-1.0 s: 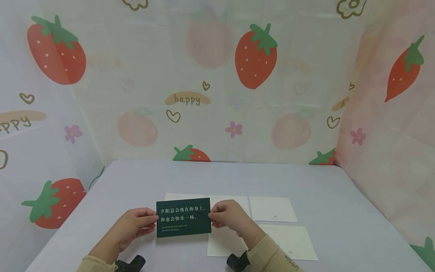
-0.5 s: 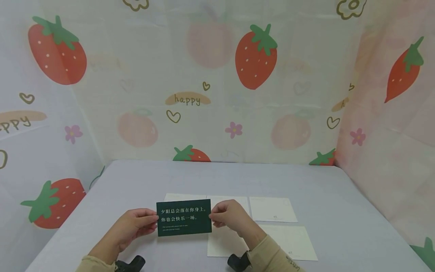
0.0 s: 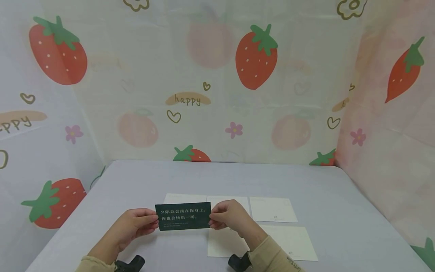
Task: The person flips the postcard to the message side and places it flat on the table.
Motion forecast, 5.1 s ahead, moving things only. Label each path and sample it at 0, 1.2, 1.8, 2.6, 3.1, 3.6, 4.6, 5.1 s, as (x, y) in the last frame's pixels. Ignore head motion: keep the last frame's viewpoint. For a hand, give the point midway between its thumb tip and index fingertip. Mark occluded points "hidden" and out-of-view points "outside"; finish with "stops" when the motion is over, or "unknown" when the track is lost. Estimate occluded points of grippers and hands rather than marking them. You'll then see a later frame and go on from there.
dark green postcard with white back: (184, 216) (182, 219) (184, 222) (184, 221) (183, 220) (181, 226) (179, 232) (178, 234)
left hand: (162, 210) (162, 211) (162, 213) (162, 209) (161, 209) (159, 214) (156, 218) (156, 220)
right hand: (208, 211) (208, 214) (209, 213) (210, 211) (208, 212) (206, 216) (204, 222) (203, 225)

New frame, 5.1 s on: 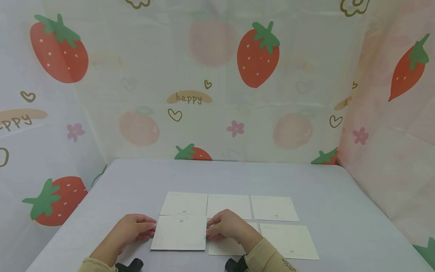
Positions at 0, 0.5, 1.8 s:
right hand: (204, 224) (204, 225) (209, 213)

